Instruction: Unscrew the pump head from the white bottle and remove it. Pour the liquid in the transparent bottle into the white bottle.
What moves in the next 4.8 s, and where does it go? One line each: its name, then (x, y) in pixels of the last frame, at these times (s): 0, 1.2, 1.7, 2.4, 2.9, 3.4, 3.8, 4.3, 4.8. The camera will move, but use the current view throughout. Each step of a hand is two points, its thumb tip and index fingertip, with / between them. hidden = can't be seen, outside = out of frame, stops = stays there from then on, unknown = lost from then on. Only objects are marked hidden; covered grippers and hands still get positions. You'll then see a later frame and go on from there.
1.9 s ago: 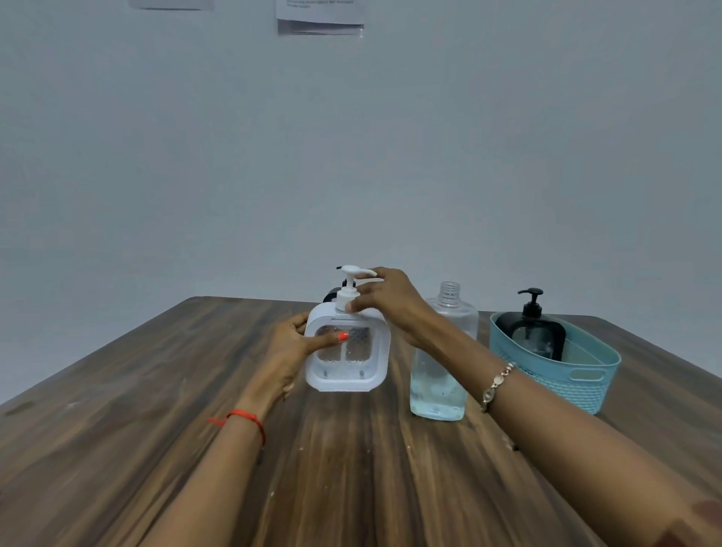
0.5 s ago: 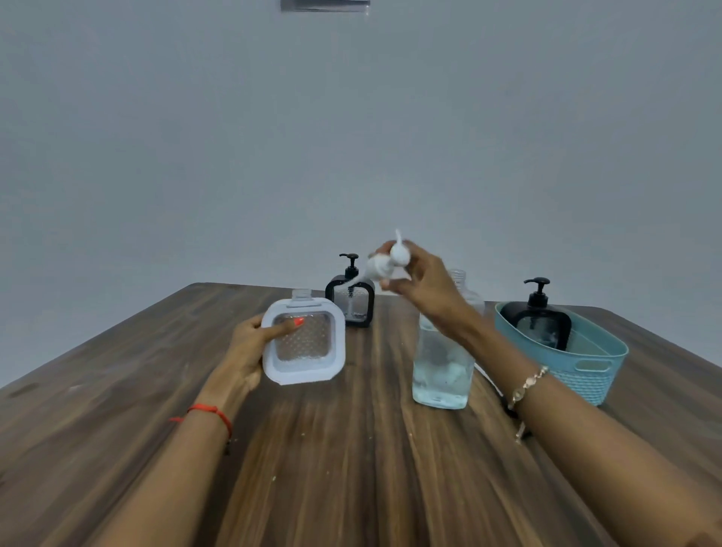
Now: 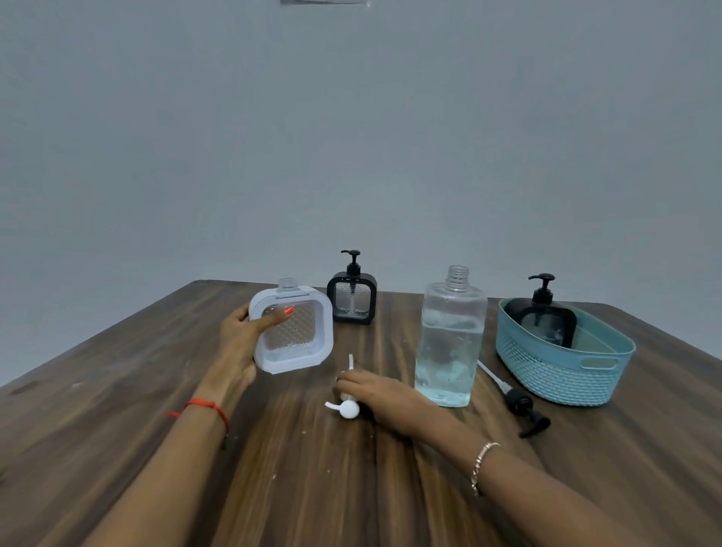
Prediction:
white square dispenser bottle: (291, 328) (375, 321) (389, 319) (401, 323) (404, 328) (402, 332) (402, 335) (405, 339) (406, 341)
large transparent bottle: (450, 342) (459, 332) (496, 282) (510, 284) (511, 287) (512, 288) (515, 289) (520, 289) (521, 289)
left hand: (289, 312)/(278, 299) (376, 310)/(363, 295) (398, 309)/(372, 285) (413, 316)/(388, 287) (414, 320)/(389, 294) (415, 323)/(386, 297) (414, 325)/(389, 302) (416, 329)/(391, 302) (418, 331)/(392, 304)
right hand: (367, 395)/(343, 395) (438, 326)/(461, 296) (481, 290)/(472, 241) (498, 294)/(471, 249) (501, 297)/(473, 253) (500, 298)/(475, 254) (501, 300)/(478, 256) stops

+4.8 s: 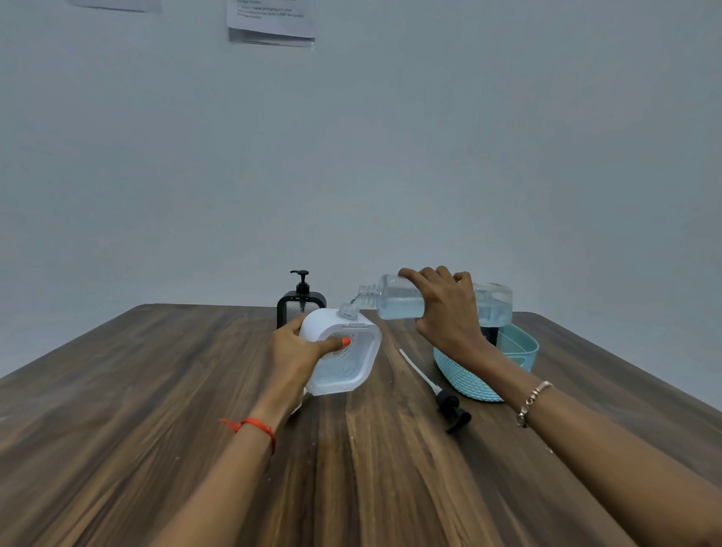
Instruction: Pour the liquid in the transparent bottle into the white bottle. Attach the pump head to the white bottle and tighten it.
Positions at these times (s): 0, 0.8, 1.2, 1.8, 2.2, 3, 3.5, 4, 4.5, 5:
white square dispenser bottle: (341, 351) (342, 356) (341, 357) (340, 357) (329, 354) (295, 353) (254, 340) (256, 342) (301, 343) (315, 345)
white pump head: (299, 404) (299, 404) (299, 404) (299, 404) (299, 404) (299, 404) (299, 404) (302, 321) (337, 203) (319, 266)
large transparent bottle: (438, 301) (439, 303) (439, 304) (433, 306) (406, 315) (381, 348) stops
left hand: (351, 341)/(328, 318) (352, 345)/(328, 322) (352, 345)/(328, 324) (348, 346)/(327, 327) (335, 341)/(317, 324) (292, 343)/(284, 326) (252, 326)/(241, 313) (254, 331)/(244, 315) (300, 331)/(292, 313) (313, 334)/(306, 313)
right hand: (427, 311)/(405, 274) (426, 315)/(407, 278) (431, 316)/(407, 279) (420, 313)/(402, 276) (387, 323)/(396, 277) (368, 337)/(410, 288) (315, 399)/(275, 380) (303, 332)/(296, 312) (335, 207)/(334, 196) (314, 270)/(319, 262)

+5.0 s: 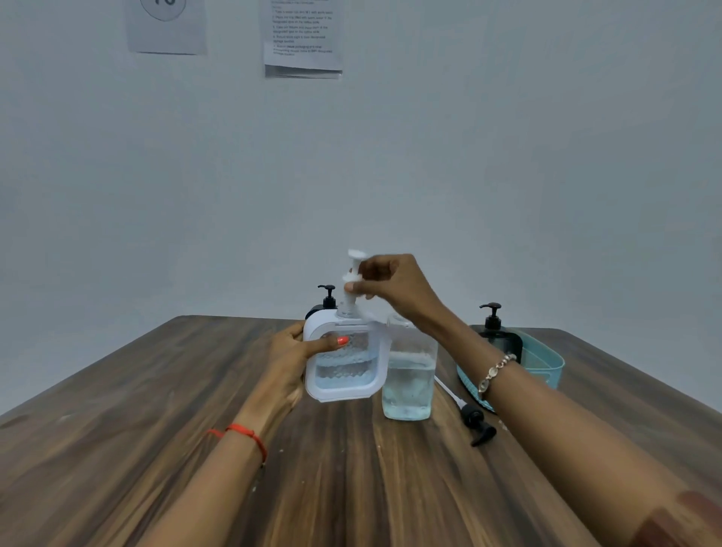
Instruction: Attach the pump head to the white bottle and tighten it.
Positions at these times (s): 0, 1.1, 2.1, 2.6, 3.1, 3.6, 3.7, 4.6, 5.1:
white square dispenser bottle: (346, 355) (364, 362) (380, 367) (399, 366) (494, 361) (521, 327) (519, 325) (507, 354) (505, 358)
white pump head: (352, 282) (367, 303) (380, 307) (403, 307) (497, 300) (522, 278) (522, 278) (509, 325) (504, 328)
left hand: (346, 345)/(338, 326) (365, 353)/(356, 330) (383, 353)/(369, 336) (407, 354)/(387, 333) (495, 344)/(479, 326) (519, 302)/(510, 296) (519, 301)/(506, 295) (510, 353)/(493, 341) (499, 354)/(482, 342)
right hand: (346, 286)/(351, 278) (355, 315)/(367, 306) (361, 319)/(379, 321) (389, 315)/(402, 306) (498, 268)/(482, 276) (537, 310)/(529, 287) (538, 310)/(530, 288) (523, 349)/(518, 326) (519, 351)/(515, 332)

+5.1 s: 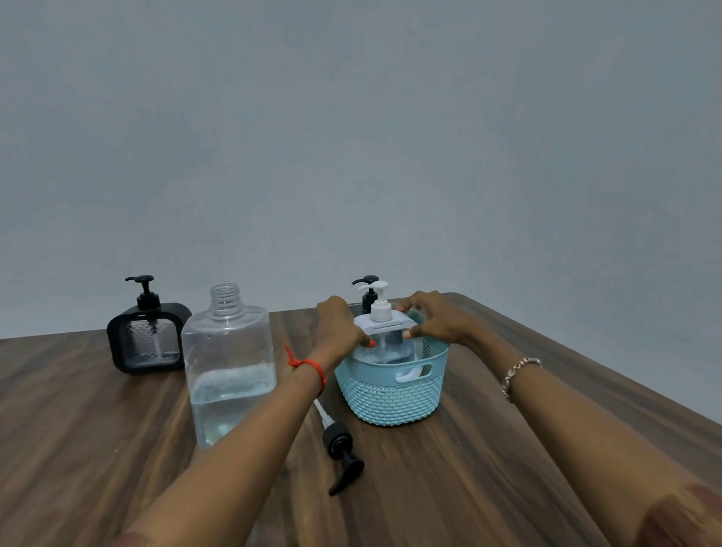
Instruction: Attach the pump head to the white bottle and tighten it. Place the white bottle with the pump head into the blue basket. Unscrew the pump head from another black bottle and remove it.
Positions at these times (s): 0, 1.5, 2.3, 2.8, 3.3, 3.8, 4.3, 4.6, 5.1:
black square dispenser bottle: (150, 338) (150, 338) (151, 345) (106, 387) (89, 415) (74, 437) (82, 439) (92, 436) (66, 473)
black pump head: (147, 295) (147, 295) (140, 301) (91, 321) (41, 344) (32, 353) (42, 355) (32, 355) (66, 266)
left hand: (377, 342)/(350, 331) (60, 312)/(27, 296) (132, 346)/(122, 336) (90, 387)/(56, 358) (62, 428)/(53, 384) (21, 463)/(43, 397) (33, 470)/(53, 397) (46, 464)/(63, 395) (5, 505)/(50, 432)
right hand: (401, 333)/(397, 308) (92, 311)/(91, 275) (157, 337)/(177, 323) (111, 358)/(122, 355) outside/(66, 352) (47, 368)/(38, 337) (55, 369)/(57, 342) (13, 384)/(27, 361) (86, 288)/(59, 245)

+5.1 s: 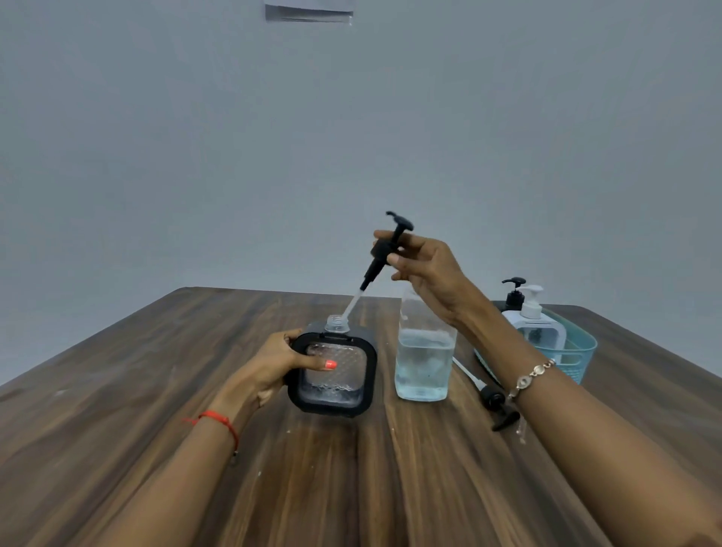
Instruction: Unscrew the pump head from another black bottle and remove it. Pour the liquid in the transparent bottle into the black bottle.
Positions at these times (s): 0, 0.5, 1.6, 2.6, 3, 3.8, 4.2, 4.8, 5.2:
large transparent bottle: (426, 343) (426, 343) (426, 343) (457, 294) (465, 292) (468, 297) (470, 300) stops
black square dispenser bottle: (332, 371) (301, 349) (336, 351) (363, 340) (372, 344) (372, 353) (374, 357) (376, 360) (377, 363)
black pump head: (384, 249) (374, 411) (366, 423) stops
left hand: (332, 374)/(333, 344) (307, 346)/(290, 327) (342, 350)/(326, 317) (371, 341)/(348, 311) (380, 346)/(355, 313) (380, 356)/(356, 322) (384, 360)/(360, 326) (386, 364)/(361, 328) (386, 367)/(361, 332)
right hand: (385, 263)/(376, 237) (398, 402)/(356, 397) (412, 334)/(429, 305) (438, 303)/(427, 256) (451, 303)/(428, 259) (458, 309)/(431, 268) (464, 315)/(434, 275) stops

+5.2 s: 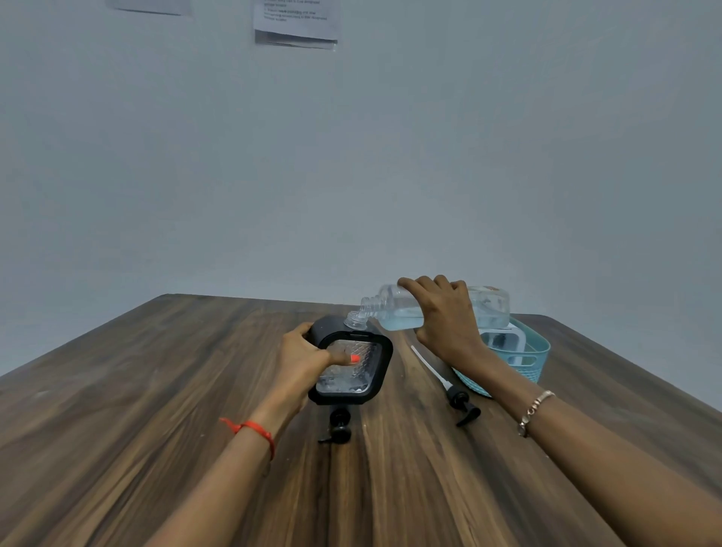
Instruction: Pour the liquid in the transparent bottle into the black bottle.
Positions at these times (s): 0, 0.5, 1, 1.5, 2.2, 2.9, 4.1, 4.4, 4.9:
large transparent bottle: (438, 307) (439, 307) (441, 306) (441, 306) (442, 308) (442, 308) (413, 317) (411, 339) (406, 352)
black square dispenser bottle: (350, 361) (352, 362) (353, 363) (355, 364) (356, 367) (357, 367) (352, 364) (340, 360) (335, 357)
left hand: (358, 365)/(336, 333) (361, 366)/(338, 335) (364, 368)/(341, 336) (364, 369)/(341, 337) (365, 371)/(342, 338) (366, 370)/(342, 339) (359, 368)/(338, 337) (347, 360)/(326, 330) (341, 358)/(321, 328)
right hand: (432, 322)/(405, 286) (434, 322)/(407, 287) (437, 321)/(408, 285) (437, 322)/(408, 286) (439, 325)/(410, 289) (438, 324)/(409, 287) (397, 327)/(403, 281) (400, 336)/(416, 297) (400, 352)/(404, 305)

